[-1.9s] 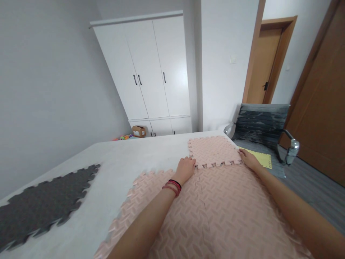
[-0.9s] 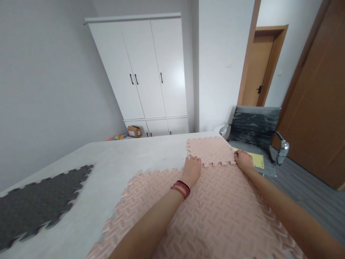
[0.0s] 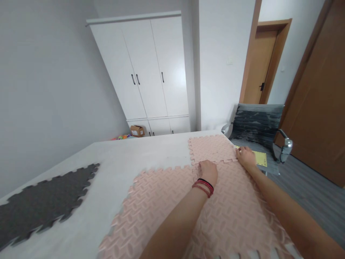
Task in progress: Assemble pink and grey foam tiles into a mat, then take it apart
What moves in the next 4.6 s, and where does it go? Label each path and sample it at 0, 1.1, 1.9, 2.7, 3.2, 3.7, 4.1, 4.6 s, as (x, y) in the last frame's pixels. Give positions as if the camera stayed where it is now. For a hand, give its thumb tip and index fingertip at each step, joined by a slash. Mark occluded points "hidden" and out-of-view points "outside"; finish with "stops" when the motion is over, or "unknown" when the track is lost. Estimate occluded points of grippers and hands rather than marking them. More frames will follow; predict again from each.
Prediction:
dark grey foam tile: (46, 199) (46, 199) (46, 199) hidden hidden (172, 153) stops
left hand: (211, 168)/(211, 168) (212, 175)/(209, 168) (210, 169)/(212, 167) unknown
right hand: (237, 150)/(240, 151) (227, 160)/(226, 155) (236, 162)/(235, 159) (233, 162)/(235, 160) (232, 163)/(234, 157) (232, 163)/(234, 157) (232, 163)/(234, 159) (190, 168)/(190, 162)

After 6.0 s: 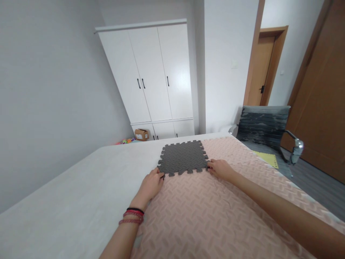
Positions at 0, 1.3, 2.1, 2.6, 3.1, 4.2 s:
left hand: (161, 179)/(164, 178) (168, 180)/(173, 175) (168, 181)/(173, 175) (166, 181)/(169, 173) (166, 179)/(162, 166) (166, 178)/(163, 169)
right hand: (209, 170)/(210, 169) (203, 174)/(199, 174) (209, 162)/(205, 157) (210, 161)/(207, 155) (244, 153)/(247, 150) (202, 146)/(200, 145)

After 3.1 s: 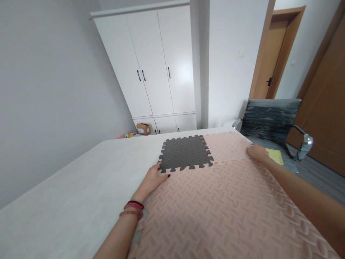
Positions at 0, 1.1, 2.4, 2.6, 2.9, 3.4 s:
right hand: (249, 149)/(252, 146) (205, 141)/(202, 140) (211, 158)/(209, 151) (211, 159)/(208, 153) (211, 159)/(208, 154) (189, 167)/(190, 155)

